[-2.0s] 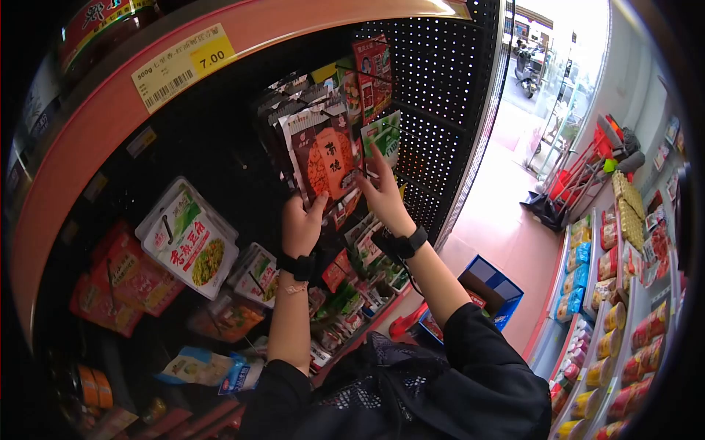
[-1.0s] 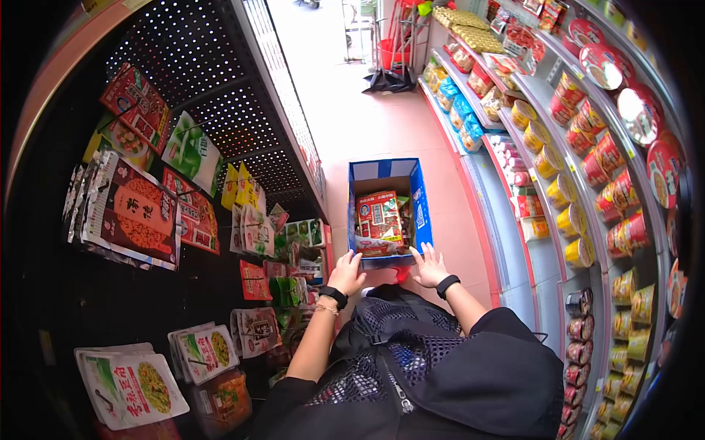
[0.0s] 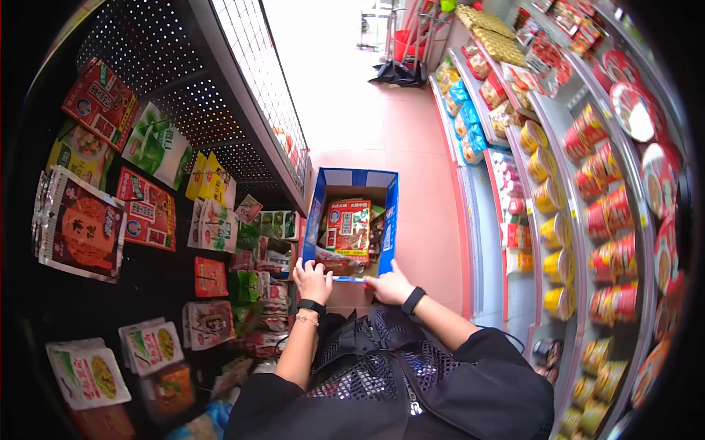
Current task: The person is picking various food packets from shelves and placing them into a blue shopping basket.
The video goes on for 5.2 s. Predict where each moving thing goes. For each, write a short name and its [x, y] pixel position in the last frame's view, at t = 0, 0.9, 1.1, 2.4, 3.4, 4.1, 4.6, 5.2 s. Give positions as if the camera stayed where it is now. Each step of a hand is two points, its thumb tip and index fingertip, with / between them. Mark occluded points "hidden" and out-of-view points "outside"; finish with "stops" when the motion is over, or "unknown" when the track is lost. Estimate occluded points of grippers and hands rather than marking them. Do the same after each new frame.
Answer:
red hot pot seasoning packet: [348, 229] [345, 227] [344, 229] [363, 215] [330, 265] [295, 240] [205, 227] [177, 211]
left hand: [329, 270]/[322, 266] [353, 269]/[352, 270] [354, 272]/[352, 271] [364, 235]/[355, 223] [353, 276]/[338, 269] [306, 260]/[295, 251] [214, 245]/[210, 239] [185, 229]/[181, 224]
right hand: [378, 289]/[367, 277] [357, 206]/[353, 208] [352, 217]/[348, 218] [383, 194]/[371, 189] [370, 249]/[361, 245] [340, 229]/[339, 228] [254, 248]/[254, 213] [226, 245]/[220, 219]

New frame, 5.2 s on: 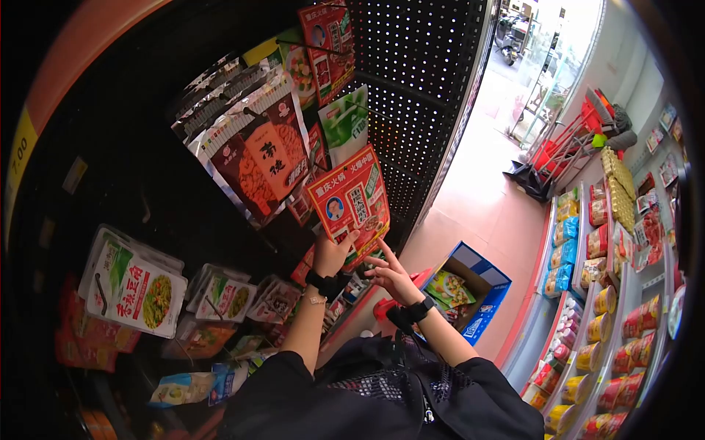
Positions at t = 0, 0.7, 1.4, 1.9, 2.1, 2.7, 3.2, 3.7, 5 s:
red hot pot seasoning packet: [350, 205] [349, 210] [345, 212] [344, 212] [346, 212] [342, 209] [319, 190] stops
small dark food packet: hidden hidden hidden hidden hidden hidden hidden [447, 308] [460, 316]
left hand: [357, 229]/[352, 221] [356, 234]/[353, 229] [352, 233]/[349, 228] [351, 231]/[347, 225] [351, 233]/[349, 227] [349, 228]/[345, 220] [329, 208]/[321, 204] [337, 239]/[335, 238] [450, 316]/[445, 315]
right hand: [379, 266]/[382, 238] [378, 270]/[381, 242] [378, 271]/[377, 241] [376, 268]/[376, 240] [379, 272]/[378, 243] [384, 274]/[379, 245] [426, 270]/[418, 258] [506, 316]/[503, 312] [485, 323]/[482, 316]

